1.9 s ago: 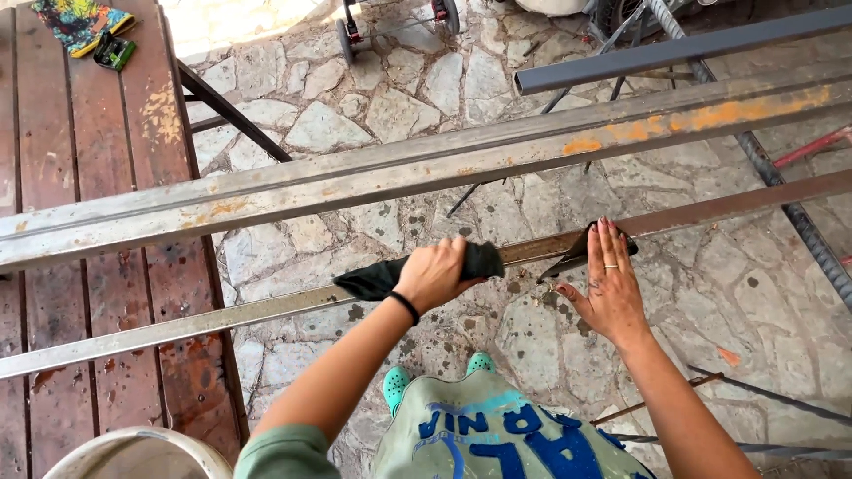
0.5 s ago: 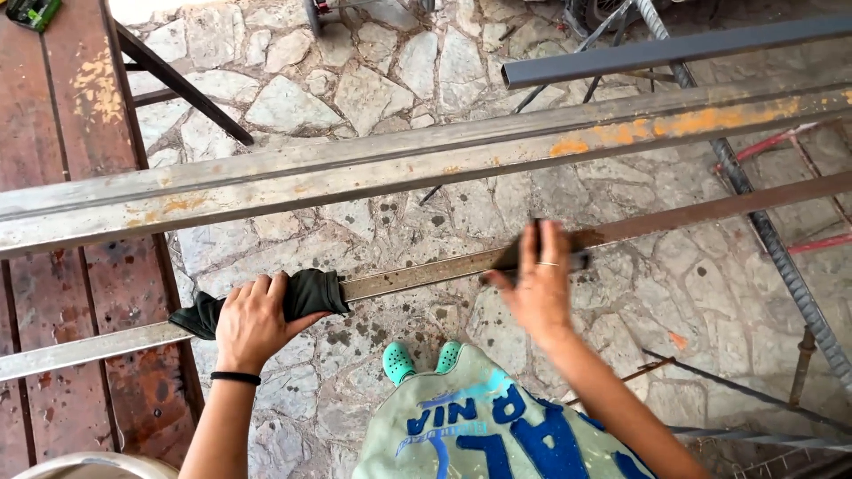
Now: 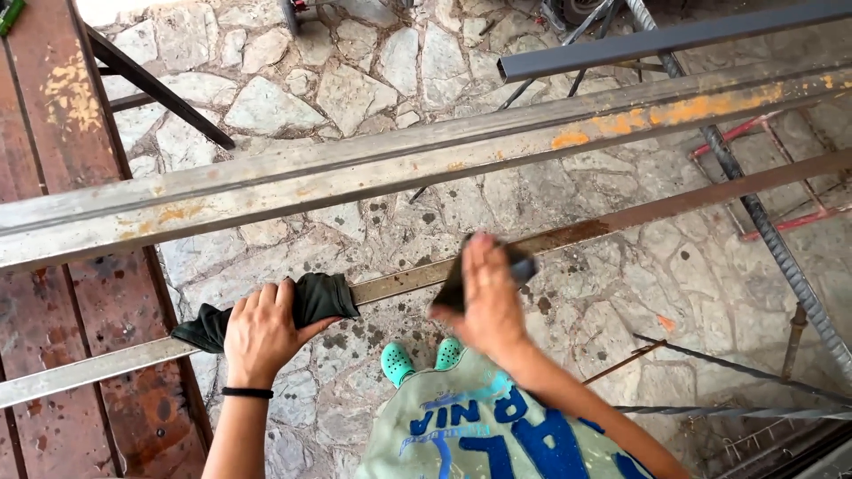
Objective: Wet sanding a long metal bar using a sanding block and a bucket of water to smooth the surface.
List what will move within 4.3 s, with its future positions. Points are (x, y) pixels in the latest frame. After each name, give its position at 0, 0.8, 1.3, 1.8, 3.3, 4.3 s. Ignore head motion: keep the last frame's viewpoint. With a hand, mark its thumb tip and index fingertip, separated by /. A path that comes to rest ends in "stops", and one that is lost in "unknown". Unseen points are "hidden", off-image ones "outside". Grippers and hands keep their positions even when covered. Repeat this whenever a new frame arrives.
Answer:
dark sanding pad: (482, 271) (510, 266) (445, 290) (510, 254) (522, 274) (541, 265)
right hand: (421, 318)/(463, 246) (460, 302)/(510, 241) (408, 367)/(431, 277) (453, 299)/(494, 227) (484, 327)/(514, 253) (504, 315)/(546, 241)

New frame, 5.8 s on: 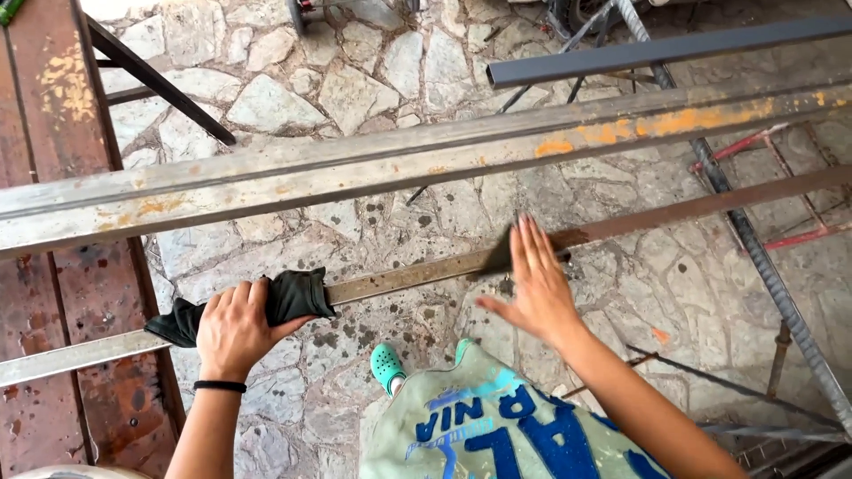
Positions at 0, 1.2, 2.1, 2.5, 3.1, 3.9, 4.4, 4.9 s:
dark sanding pad: (519, 253) (385, 293) (490, 260) (510, 252) (520, 252) (494, 270) (483, 283) (497, 262)
right hand: (472, 307)/(511, 230) (350, 374)/(356, 268) (453, 318)/(487, 233) (464, 307)/(504, 229) (454, 295)/(503, 226) (435, 337)/(471, 246) (459, 353)/(470, 276) (491, 310)/(489, 254)

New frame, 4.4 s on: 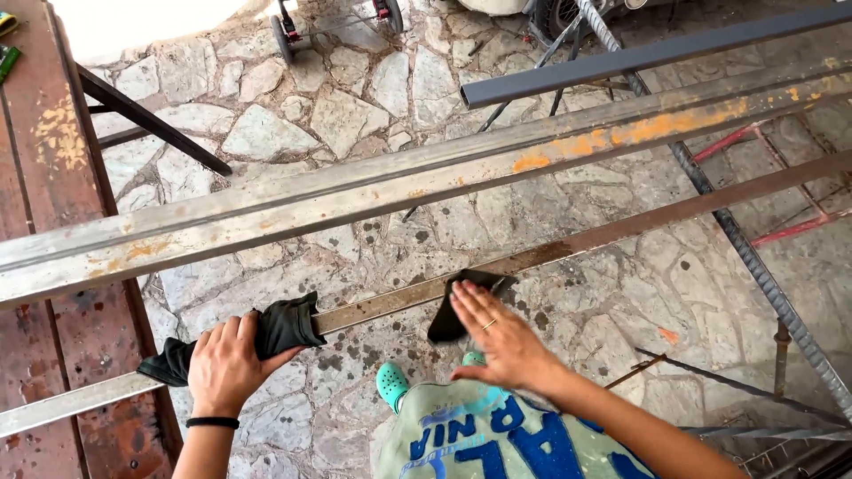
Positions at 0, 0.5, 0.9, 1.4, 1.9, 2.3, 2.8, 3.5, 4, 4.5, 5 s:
dark sanding pad: (466, 303) (476, 283) (503, 278) (464, 283) (467, 291) (509, 260) (474, 283) (479, 277) (475, 296) (527, 258) (609, 236)
dark green cloth: (236, 339) (234, 341) (234, 341) (234, 341) (236, 339) (235, 341) (234, 343) (233, 346) (233, 347) (229, 343) (427, 284)
left hand: (301, 352)/(251, 326) (300, 350)/(250, 327) (302, 349)/(251, 326) (299, 351)/(249, 332) (303, 347)/(251, 328) (299, 349)/(248, 332) (299, 349)/(247, 330) (298, 354)/(263, 326) (296, 361)/(256, 339) (293, 355)/(258, 324) (491, 292)/(460, 266)
right hand: (448, 375)/(452, 297) (473, 331)/(468, 274) (459, 340)/(484, 260) (403, 335)/(437, 249) (416, 340)/(449, 264) (450, 296)/(498, 233) (418, 328)/(461, 249) (411, 315)/(448, 239) (427, 359)/(448, 270) (477, 310)/(505, 237) (561, 271)/(592, 215)

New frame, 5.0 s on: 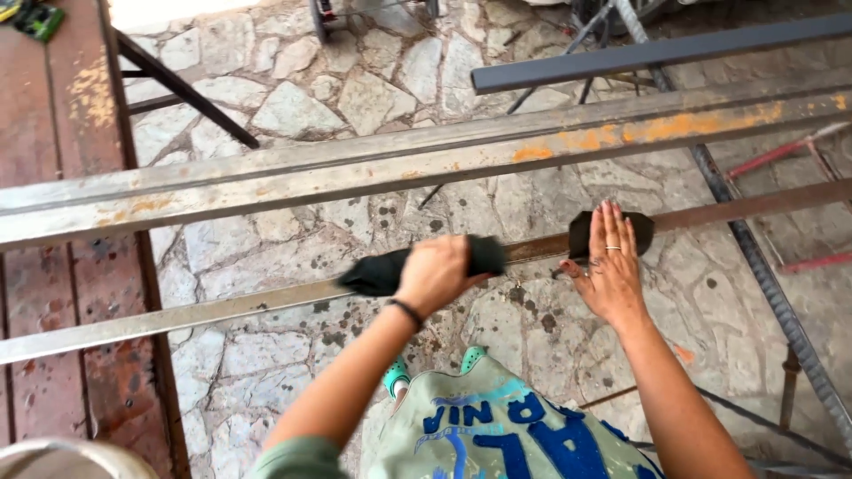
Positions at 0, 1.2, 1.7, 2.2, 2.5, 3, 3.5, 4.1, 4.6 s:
dark sanding pad: (610, 234) (562, 237) (462, 257) (400, 273) (489, 243) (414, 279) (455, 269) (421, 279) (509, 266)
dark green cloth: (422, 266) (233, 299) (232, 297) (234, 296) (234, 298) (233, 297) (235, 298) (228, 299) (228, 298)
left hand: (486, 280)/(458, 252) (280, 293)/(264, 275) (281, 291)/(263, 278) (283, 289)/(264, 279) (283, 289)/(264, 282) (282, 289)/(263, 280) (282, 291)/(264, 277) (276, 291)/(260, 281) (272, 288)/(259, 280)
right hand: (556, 265)/(595, 212) (506, 243)/(560, 200) (403, 287)/(463, 214) (346, 323)/(382, 245) (432, 259)/(484, 205) (353, 325)/(397, 246) (396, 309)/(443, 238) (356, 326)/(383, 244) (451, 310)/(499, 230)

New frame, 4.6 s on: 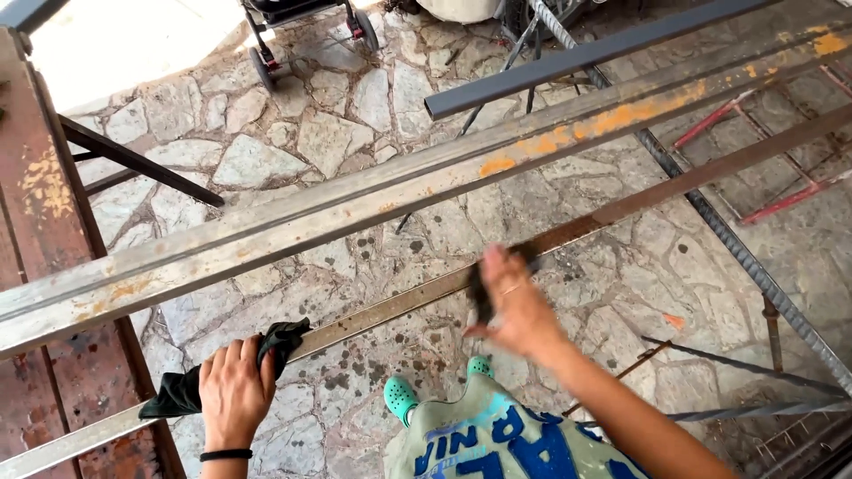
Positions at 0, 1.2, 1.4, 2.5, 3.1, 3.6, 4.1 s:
dark sanding pad: (501, 279) (499, 264) (549, 256) (500, 289) (426, 282) (399, 323) (386, 306)
right hand: (455, 334)/(484, 247) (450, 317)/(471, 238) (501, 298)/(532, 229) (451, 327)/(461, 252) (375, 336)/(391, 251) (372, 400)/(359, 313) (359, 383)/(346, 300)

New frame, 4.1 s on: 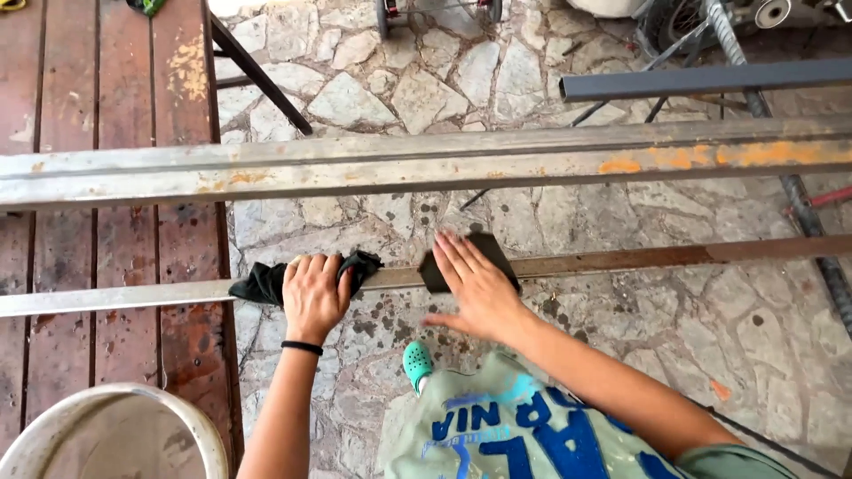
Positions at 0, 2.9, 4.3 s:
dark sanding pad: (467, 266) outside (153, 471)
dark green cloth: (307, 278) (355, 275) (355, 275)
left hand: (350, 269)/(338, 265) outside outside
right hand: (421, 329)/(431, 248) outside/(73, 451) outside/(143, 455)

